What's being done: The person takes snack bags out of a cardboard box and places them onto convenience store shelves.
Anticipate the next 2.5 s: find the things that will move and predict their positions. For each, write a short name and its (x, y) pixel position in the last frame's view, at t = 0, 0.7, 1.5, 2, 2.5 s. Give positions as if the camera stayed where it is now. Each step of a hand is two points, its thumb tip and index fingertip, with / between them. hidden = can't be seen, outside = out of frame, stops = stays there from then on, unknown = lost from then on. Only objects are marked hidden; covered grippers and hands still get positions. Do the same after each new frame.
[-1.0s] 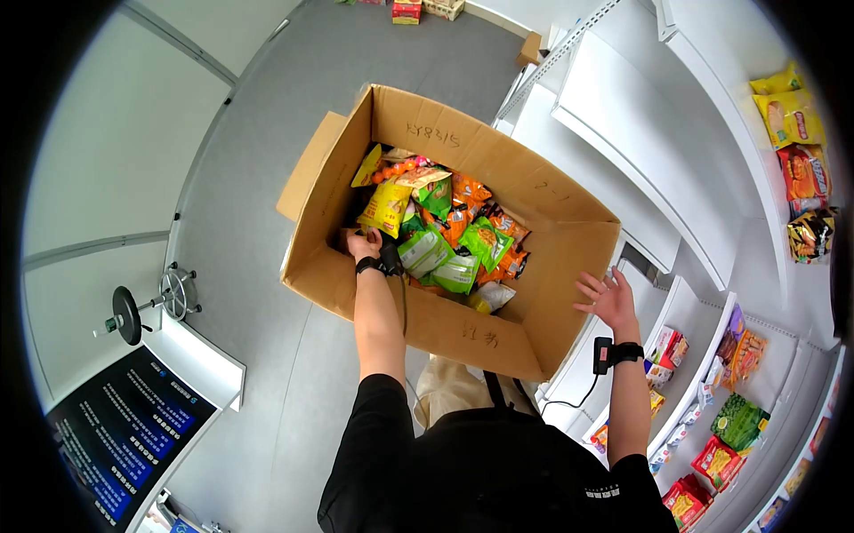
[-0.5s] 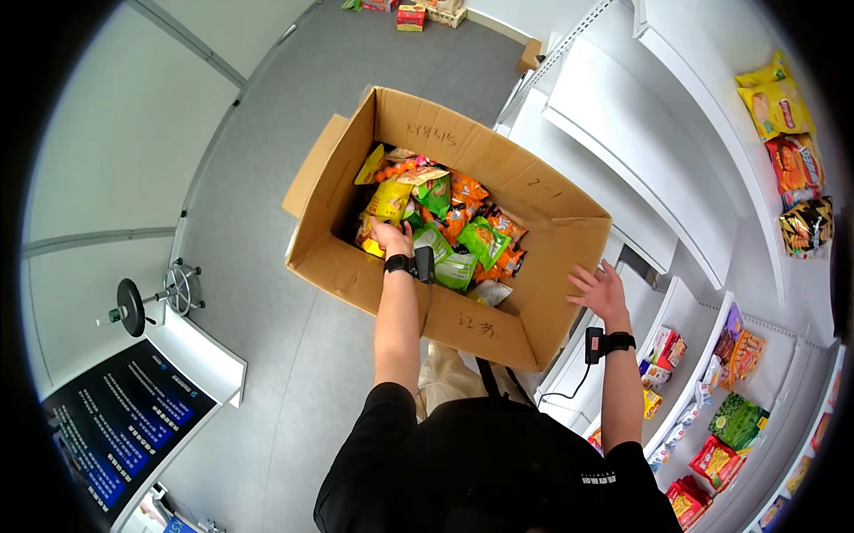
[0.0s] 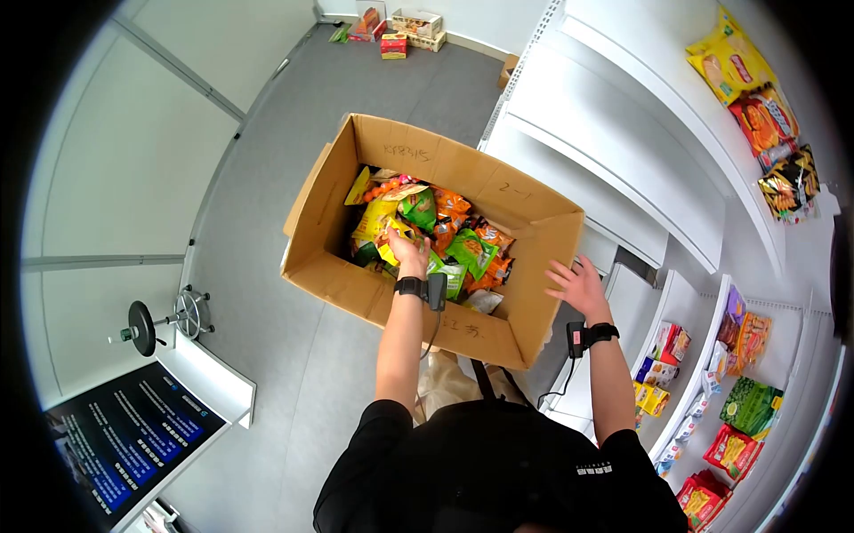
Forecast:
small yellow snack box: (396, 240) (597, 277) (690, 361) (687, 380) (667, 418)
left hand: (388, 227)/(395, 229) (578, 278)/(584, 278) (685, 381)/(692, 350) (684, 403)/(688, 370) (662, 427)/(660, 397)
right hand: (581, 255)/(561, 255) (630, 280)/(601, 268) (701, 360)/(693, 343) (693, 380)/(688, 360) (677, 424)/(676, 406)

